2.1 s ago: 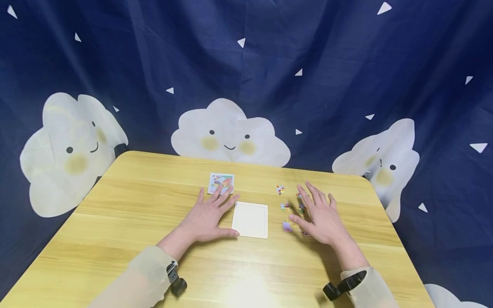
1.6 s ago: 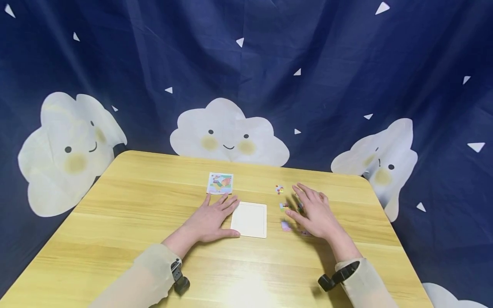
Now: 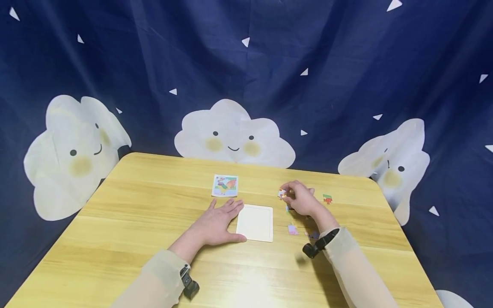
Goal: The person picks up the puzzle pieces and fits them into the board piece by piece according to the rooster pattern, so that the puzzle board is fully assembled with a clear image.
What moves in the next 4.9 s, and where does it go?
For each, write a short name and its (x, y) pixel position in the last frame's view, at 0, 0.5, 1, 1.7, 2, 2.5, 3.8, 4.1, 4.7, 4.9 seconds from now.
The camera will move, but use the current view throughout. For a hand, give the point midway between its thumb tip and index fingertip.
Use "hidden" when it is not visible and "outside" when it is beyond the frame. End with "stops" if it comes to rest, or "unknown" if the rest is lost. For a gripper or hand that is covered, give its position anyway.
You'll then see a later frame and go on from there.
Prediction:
rooster head puzzle piece: (282, 194) (281, 194) (279, 195) (279, 194) (275, 197) (267, 201) (247, 212) stops
right hand: (281, 195) (281, 194) (279, 194) (279, 195) (275, 197) (266, 203) (246, 213) stops

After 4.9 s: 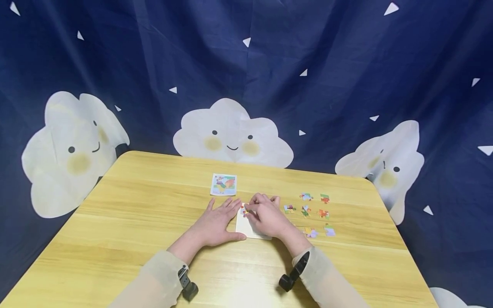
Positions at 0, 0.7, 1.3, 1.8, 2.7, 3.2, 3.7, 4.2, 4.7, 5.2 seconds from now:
right hand: (243, 211) (244, 211) (247, 209) (269, 203) (301, 198) (304, 197) (305, 197) (303, 197) (305, 196) (301, 193)

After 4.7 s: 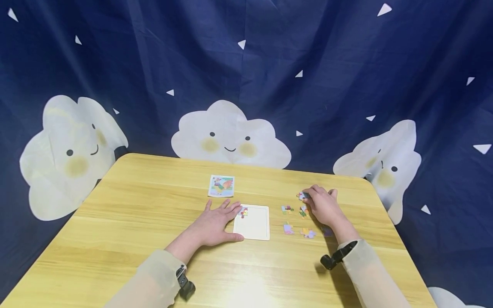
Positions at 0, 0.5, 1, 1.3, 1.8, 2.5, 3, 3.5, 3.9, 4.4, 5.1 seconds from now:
light blue puzzle piece: (302, 196) (298, 193) (290, 196) (285, 197) (271, 204) (257, 209) (253, 210) stops
right hand: (303, 197) (298, 194) (289, 197) (283, 199) (270, 206) (258, 210) (252, 212) stops

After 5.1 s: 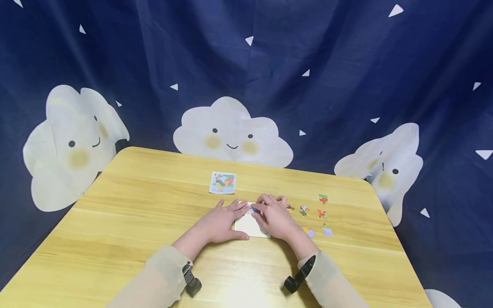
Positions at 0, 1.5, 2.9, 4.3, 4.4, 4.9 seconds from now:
right hand: (250, 211) (251, 210) (290, 206) (322, 197) stops

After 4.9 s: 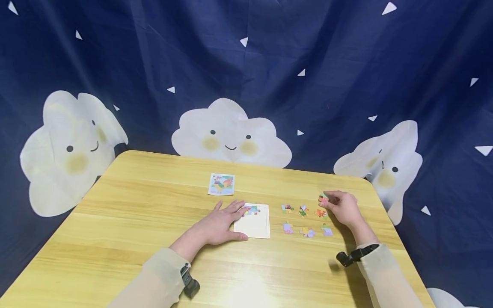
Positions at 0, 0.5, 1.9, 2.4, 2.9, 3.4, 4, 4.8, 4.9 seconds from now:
green and red puzzle piece: (324, 200) (323, 199) (297, 201) (284, 206) (273, 209) (265, 210) stops
right hand: (322, 198) (324, 198) (295, 200) (283, 206) (271, 209) (263, 211) stops

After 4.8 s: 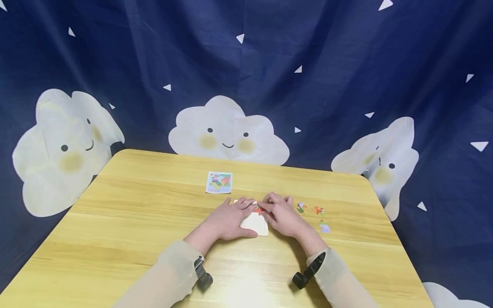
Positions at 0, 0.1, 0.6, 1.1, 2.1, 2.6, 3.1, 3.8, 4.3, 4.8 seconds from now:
right hand: (257, 209) (258, 209) (259, 210) (261, 211) (259, 211) (277, 200) (282, 209) stops

